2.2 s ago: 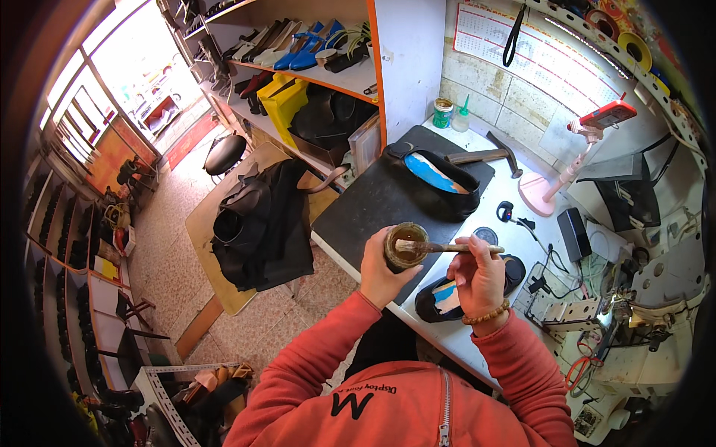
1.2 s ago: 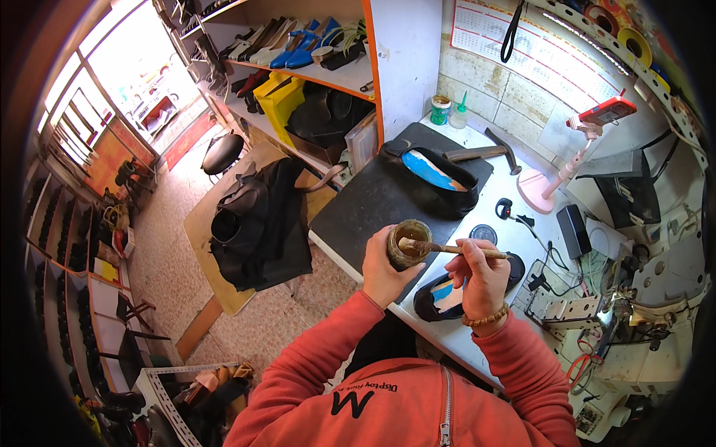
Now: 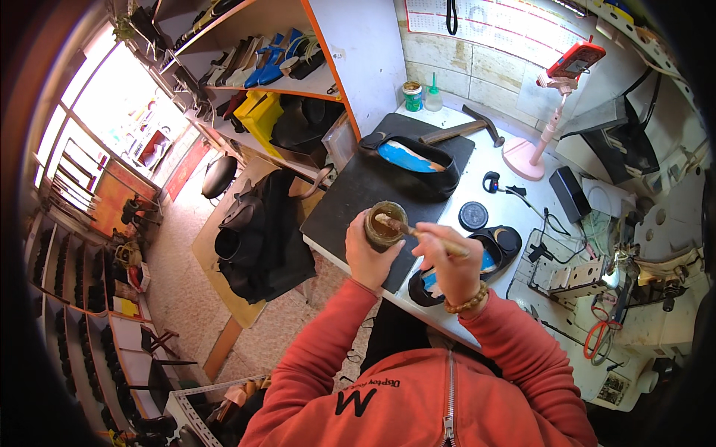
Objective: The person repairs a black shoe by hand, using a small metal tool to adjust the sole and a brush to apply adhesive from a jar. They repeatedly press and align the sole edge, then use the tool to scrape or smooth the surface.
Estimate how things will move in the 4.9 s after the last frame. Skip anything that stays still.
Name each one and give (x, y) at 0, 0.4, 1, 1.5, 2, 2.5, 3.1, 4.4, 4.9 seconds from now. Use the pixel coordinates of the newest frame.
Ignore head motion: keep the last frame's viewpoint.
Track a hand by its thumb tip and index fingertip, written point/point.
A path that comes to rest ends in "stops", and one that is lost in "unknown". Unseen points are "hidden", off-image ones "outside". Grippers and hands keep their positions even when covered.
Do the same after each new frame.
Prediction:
wooden-handled glue brush: (421, 234) (413, 240) (504, 253) (518, 272) (539, 290) (542, 303) (516, 314) (494, 303) (489, 310)
black shoe with blue insole: (479, 259) (479, 259) (479, 259) (486, 266) (495, 273) (492, 270) (491, 269) (491, 265) (487, 271)
left hand: (399, 241)/(370, 212) (408, 243)/(376, 212) (379, 233)/(342, 200) (429, 307)/(436, 297) (465, 331)/(460, 328) (461, 318)/(457, 314) (454, 321)/(456, 321) (463, 315)/(468, 311) (449, 342)/(459, 320)
right hand: (422, 237)/(418, 229) (430, 224)/(411, 232) (532, 256)/(516, 250) (535, 288)/(525, 270) (557, 301)/(548, 289) (566, 306)/(551, 301) (518, 315)/(513, 314) (475, 310)/(481, 311) (472, 317)/(484, 316)

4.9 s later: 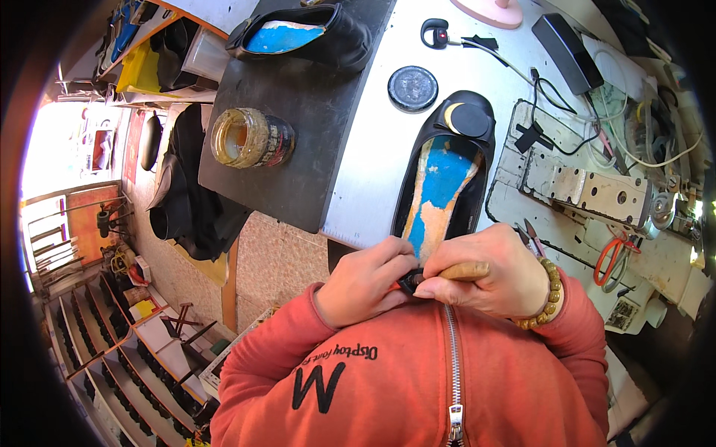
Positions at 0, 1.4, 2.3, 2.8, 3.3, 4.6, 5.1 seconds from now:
wooden-handled glue brush: (450, 273) (447, 245) (452, 231) (458, 226) (460, 243) (238, 152) (238, 152)
black shoe with blue insole: (444, 190) (450, 190) (446, 192) (447, 192) (446, 194) (461, 157) (441, 177)
left hand: (406, 293)/(414, 264) (416, 297)/(418, 274) (413, 296)/(410, 271) (413, 294)/(408, 273) (409, 293)/(407, 276) (382, 268)/(381, 243) (375, 265)/(379, 245)
right hand: (419, 292)/(442, 282) (419, 260)/(434, 262) (432, 215)/(441, 240) (438, 206)/(445, 234) (435, 249)/(438, 258) (367, 171)/(357, 165) (407, 260)/(406, 253)

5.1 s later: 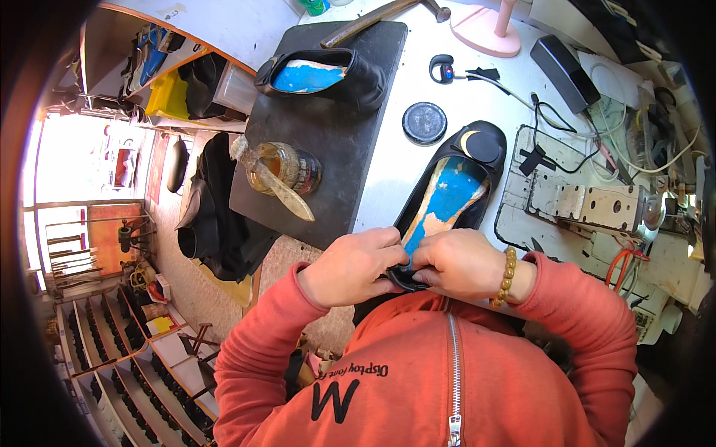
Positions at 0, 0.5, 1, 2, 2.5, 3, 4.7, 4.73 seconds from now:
black shoe with blue insole: (450, 202) (448, 201) (449, 204) (457, 215) (458, 215) (449, 233) (444, 252) (444, 253)
left hand: (394, 284)/(397, 266) (393, 279)/(390, 266) (403, 284)/(402, 275) (429, 304)/(429, 292) (426, 305)/(436, 288) (424, 310)/(376, 288) (421, 174)/(422, 163) (422, 174)/(422, 162)
right hand: (423, 279)/(422, 273) (415, 282)/(412, 278) (426, 292)/(425, 282) (442, 305)/(447, 297) (442, 311)/(448, 295) (477, 247)/(485, 248) (439, 169)/(436, 159) (438, 170)/(436, 160)

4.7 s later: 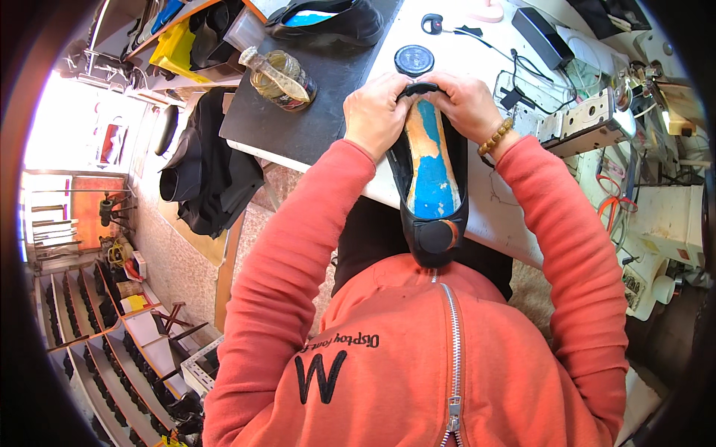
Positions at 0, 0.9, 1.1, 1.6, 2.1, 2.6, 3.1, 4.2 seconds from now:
black shoe with blue insole: (430, 173) (431, 174) (431, 174) (428, 173) (462, 176) (465, 186) (445, 180) (447, 183)
left hand: (410, 93)/(411, 83) (415, 90)/(415, 84) (415, 91)/(410, 83) (421, 89)/(421, 79) (423, 83)/(415, 75) (425, 83)/(422, 83) (415, 101)/(408, 89) (418, 101)/(419, 95)
right hand: (425, 92)/(423, 84) (427, 89)/(430, 85) (432, 89)/(430, 82) (436, 94)/(429, 83) (428, 94)/(429, 87) (433, 97)/(437, 93) (432, 89)/(428, 85) (435, 99)/(437, 95)

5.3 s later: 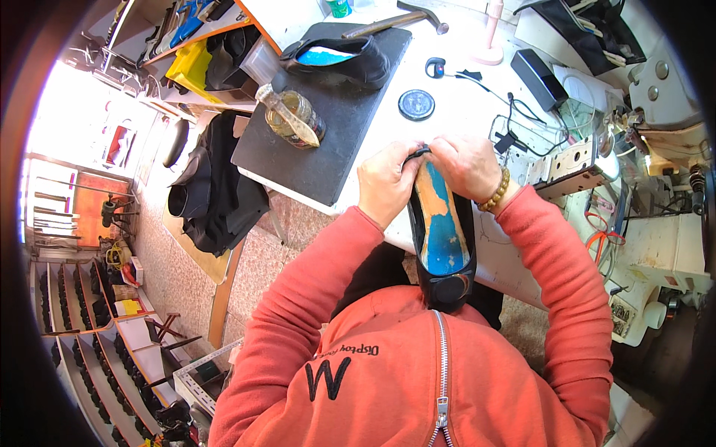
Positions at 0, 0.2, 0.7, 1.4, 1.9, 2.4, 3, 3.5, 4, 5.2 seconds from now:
black shoe with blue insole: (441, 229) (442, 229) (437, 223) (437, 222) (438, 222) (440, 226) (428, 221) (429, 223) (423, 233) (430, 221)
left hand: (418, 156)/(419, 144) (421, 155)/(423, 142) (426, 150)/(429, 139) (425, 153)/(427, 140) (418, 174)/(412, 150) (430, 170)/(431, 153) (433, 143)/(439, 144) (435, 146)/(439, 143) (434, 143)/(439, 135) (433, 149)/(439, 145)
right hand: (432, 155)/(434, 151) (436, 154)/(441, 151) (441, 154)/(446, 146) (444, 151)/(441, 148) (443, 162)/(443, 134) (448, 158)/(441, 140) (448, 177)/(453, 145) (492, 166)/(488, 149) (392, 126)/(373, 107) (617, 288)/(620, 287)

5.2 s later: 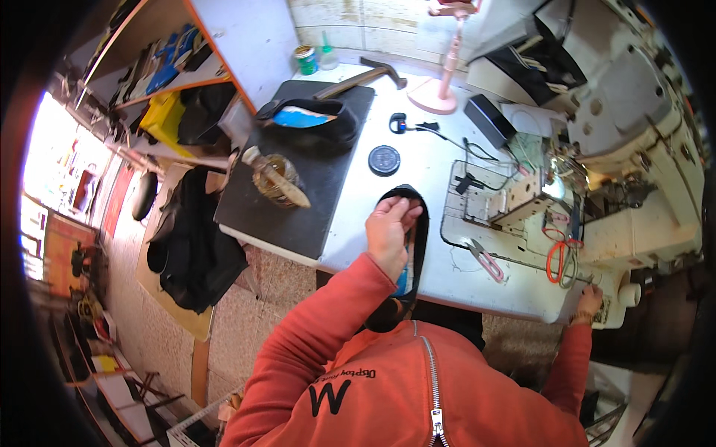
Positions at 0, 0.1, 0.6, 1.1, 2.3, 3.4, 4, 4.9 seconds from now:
black shoe with blue insole: (407, 261) (406, 263) (415, 258) (385, 259) (385, 259) (409, 259) stops
small thin metal tool with black handle: hidden hidden (365, 170) hidden (312, 166) (429, 201) (421, 201) (414, 209)
left hand: (403, 199)/(408, 195) (404, 199)/(409, 195) (417, 199)/(422, 193) (326, 207)/(327, 200) (316, 247)/(329, 242) (401, 195)/(402, 193) stops
right hand: (588, 284)/(591, 282) (584, 295)/(583, 289) (400, 169)/(381, 159) (295, 153)/(280, 150) (328, 136)/(323, 143) (440, 204)/(443, 197) (431, 211)/(428, 201) (424, 216)/(421, 207)

